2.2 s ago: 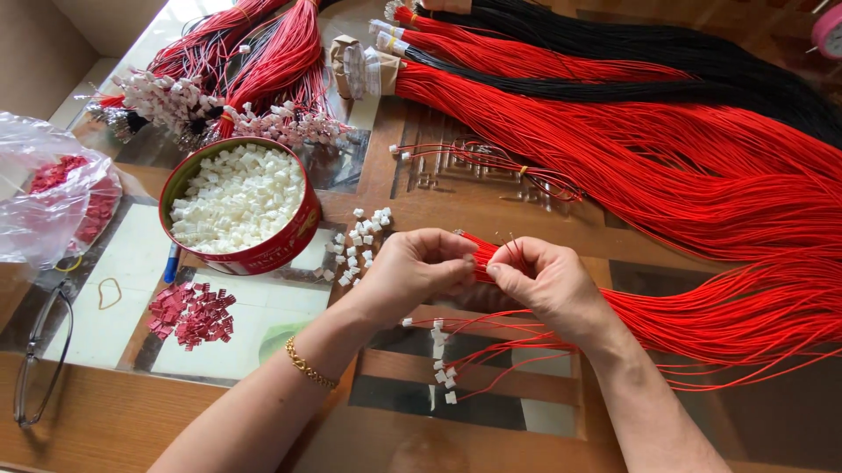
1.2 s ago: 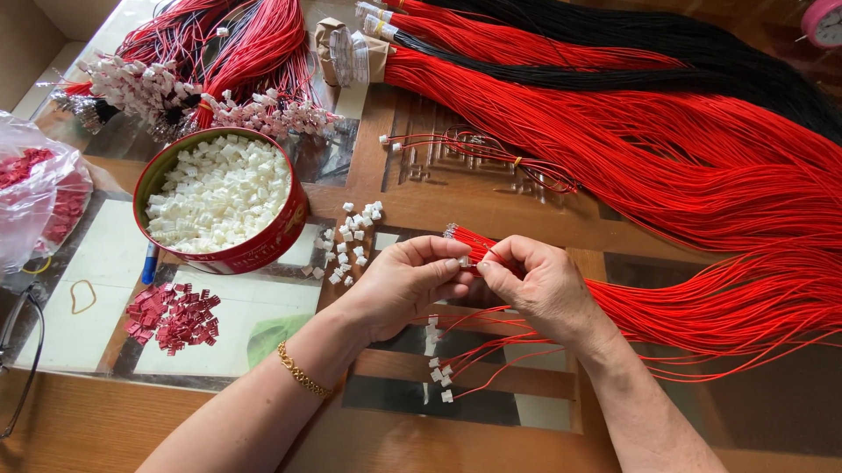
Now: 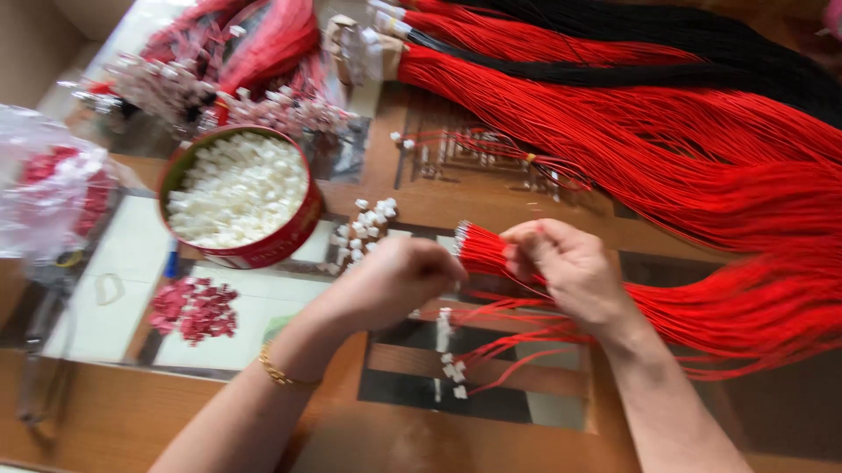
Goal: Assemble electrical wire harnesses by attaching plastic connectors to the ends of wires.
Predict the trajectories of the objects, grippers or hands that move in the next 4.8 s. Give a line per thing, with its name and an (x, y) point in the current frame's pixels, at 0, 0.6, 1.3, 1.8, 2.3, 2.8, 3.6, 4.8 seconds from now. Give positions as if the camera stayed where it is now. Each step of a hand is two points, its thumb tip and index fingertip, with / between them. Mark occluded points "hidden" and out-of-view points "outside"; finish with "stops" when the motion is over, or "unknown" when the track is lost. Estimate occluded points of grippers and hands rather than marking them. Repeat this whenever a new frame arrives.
single red wire: hidden hidden hidden (509, 249) (506, 256) (504, 254) (499, 257) (514, 314)
left hand: (457, 285)/(466, 279) (395, 235)/(403, 208) (403, 218)/(401, 220) (476, 251)/(489, 244) (470, 244)/(485, 226) (474, 240)/(485, 239) (474, 243)/(489, 236) (472, 303)/(474, 303)
right hand: (514, 238)/(500, 248) (487, 270)/(477, 269) (499, 257)/(491, 250) (520, 258)/(515, 254) (512, 262)/(511, 259) (506, 265)/(511, 261) (508, 262)/(508, 261) (538, 228)/(525, 212)

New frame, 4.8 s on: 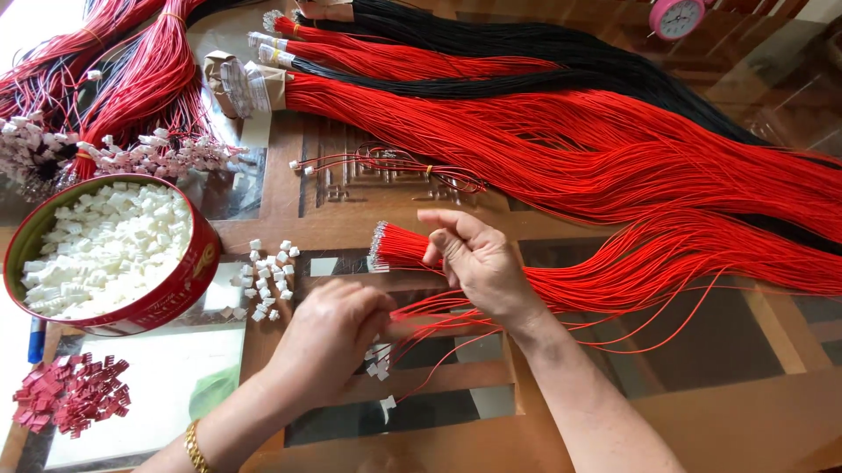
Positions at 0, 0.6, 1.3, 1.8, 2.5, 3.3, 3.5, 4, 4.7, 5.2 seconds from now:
thick bundle of red wires: (572, 289) (572, 289) (572, 289) (572, 289) (572, 289) (558, 290) (562, 292) (564, 292) (584, 284) (603, 279)
small bunch of red wires: hidden hidden hidden hidden hidden hidden hidden (430, 245) (469, 186) (508, 183)
single red wire: hidden (390, 273) (394, 272) (409, 260) (403, 268) (427, 332) hidden hidden hidden hidden
left hand: (386, 312)/(388, 312) (318, 333)/(336, 323) (306, 278)/(292, 281) (380, 247)/(391, 245) (386, 256)/(395, 257) (391, 335)/(384, 337) (388, 362)/(379, 362) (370, 288)/(374, 282) (415, 271)/(427, 249) (423, 250)/(419, 246)
right hand: (436, 232)/(425, 217) (399, 282)/(389, 274) (404, 273)/(402, 270) (412, 267)/(415, 265) (410, 272)/(409, 275) (421, 267)/(426, 257) (420, 263)/(425, 246) (426, 245)/(427, 239) (474, 196)/(462, 194) (489, 198)/(479, 190)

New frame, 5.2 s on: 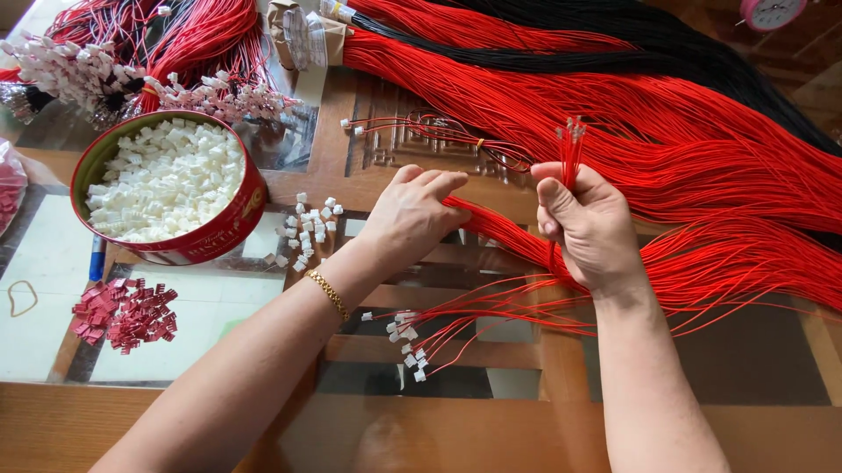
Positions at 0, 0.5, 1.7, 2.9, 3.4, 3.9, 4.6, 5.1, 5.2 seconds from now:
thick bundle of red wires: (658, 273) (664, 276) (608, 279) stops
small bunch of red wires: (570, 160) (605, 147) (472, 235) (482, 230) (481, 235) (480, 238) (501, 207) stops
single red wire: hidden hidden hidden (429, 242) (437, 241) (440, 239) (437, 268) stops
white plastic connector: hidden hidden hidden (435, 238) (437, 238) (439, 238) (411, 269) stops
left hand: (466, 223)/(462, 219) (456, 215)/(447, 217) (425, 242)/(424, 232) (430, 235)/(437, 221) (427, 231)/(437, 224) (428, 232)/(437, 228) (394, 241)/(395, 232) (377, 211)/(371, 207) (412, 227)/(408, 215)
right hand: (547, 175)/(536, 166) (594, 158)/(569, 155) (449, 247)/(453, 244) (448, 242)/(452, 243) (456, 249)/(460, 250) (456, 248)/(458, 249) (475, 217)/(465, 220) (476, 219)/(476, 211) (472, 224)/(473, 215)

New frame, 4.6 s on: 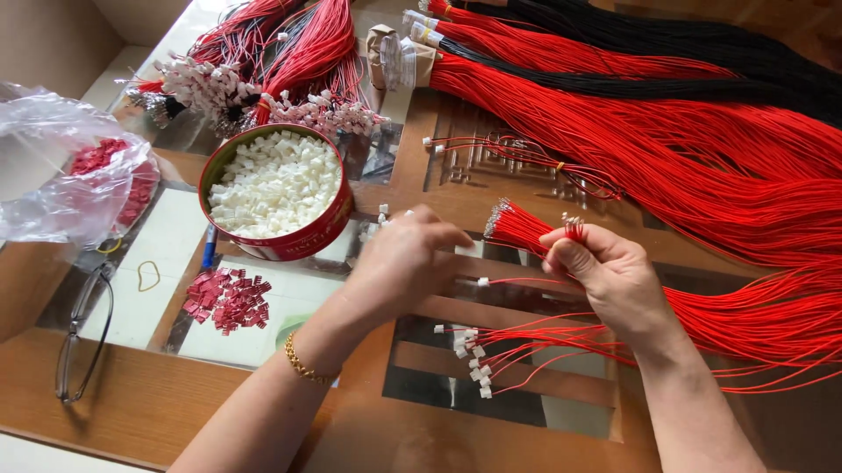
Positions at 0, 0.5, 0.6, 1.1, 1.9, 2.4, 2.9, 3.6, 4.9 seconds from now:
small bunch of red wires: (575, 233) (568, 237) (570, 238) (550, 253) (557, 256) (549, 259) (540, 250) (547, 237) (568, 249)
single red wire: hidden (537, 236) (538, 234) (523, 255) (516, 260) (519, 259) (514, 289) (522, 297) (522, 297)
white plastic connector: hidden hidden hidden hidden (503, 251) (512, 258) (497, 276) (476, 303) (476, 303)
left hand: (462, 257)/(463, 248) (447, 227)/(442, 223) (482, 245)/(479, 233) (512, 253)/(514, 250) (494, 249)/(506, 239) (504, 255)/(513, 244) (498, 272)/(505, 265) (407, 249)/(402, 239) (510, 251)/(518, 235)
right hand: (547, 241)/(535, 242) (546, 242)/(546, 235) (543, 247)/(543, 239) (525, 255)/(523, 259) (528, 267)/(528, 266) (524, 267)/(526, 263) (521, 259)/(513, 265) (534, 240)/(532, 244) (535, 254)/(535, 250)

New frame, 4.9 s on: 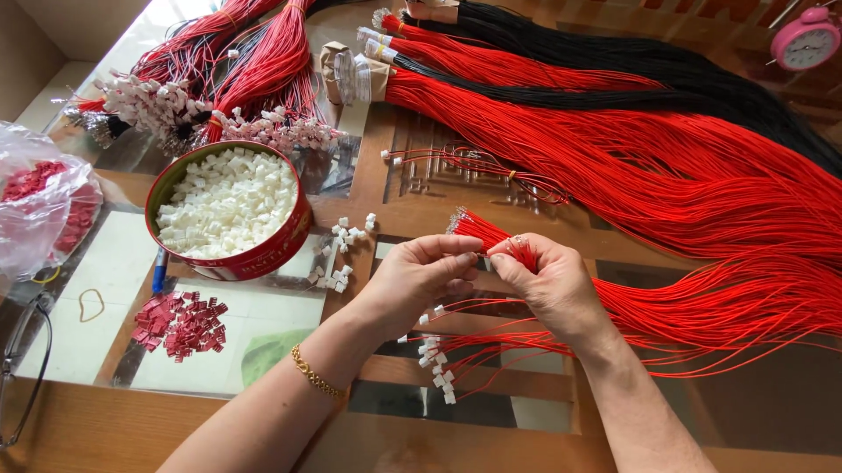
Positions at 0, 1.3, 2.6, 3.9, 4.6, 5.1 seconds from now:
small bunch of red wires: (522, 254) (519, 262) (503, 258) (510, 269) (507, 272) (501, 269)
white plastic connector: (478, 256) (473, 257) (440, 303) hidden hidden hidden
left hand: (468, 259)/(475, 243) (464, 257)/(474, 243) (448, 276)/(440, 269) (459, 264)/(470, 252) stops
right hand: (491, 260)/(491, 256) (490, 264)/(491, 261) (481, 266)/(482, 262) (480, 276)/(484, 275) stops

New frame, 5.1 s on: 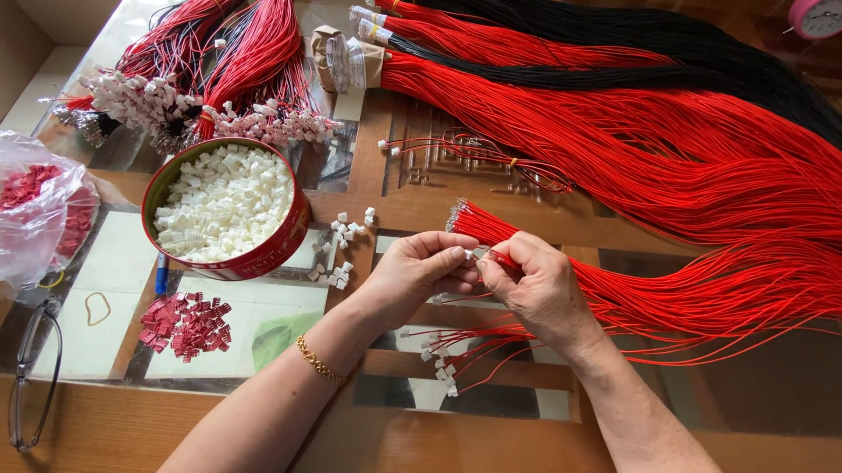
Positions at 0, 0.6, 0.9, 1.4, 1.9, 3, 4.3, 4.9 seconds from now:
small bunch of red wires: (503, 260) (506, 259) (497, 260) (526, 231) (517, 247) (509, 252) (516, 238) (511, 253)
white plastic connector: (468, 254) (468, 254) (473, 252) (423, 288) (423, 288) hidden hidden hidden
left hand: (458, 251)/(470, 242) (457, 250)/(469, 241) (466, 252)/(474, 243) (399, 255)/(398, 244) (379, 222)/(373, 217) (459, 251)/(468, 239) (385, 217)/(385, 221) (473, 253)/(474, 248)
right hand: (479, 264)/(485, 270) (481, 263)/(488, 271) (477, 264)/(480, 270) (515, 229)/(501, 236) (490, 255)/(492, 252) (483, 263)/(488, 269) (501, 236)/(498, 241) (486, 254)/(487, 260)

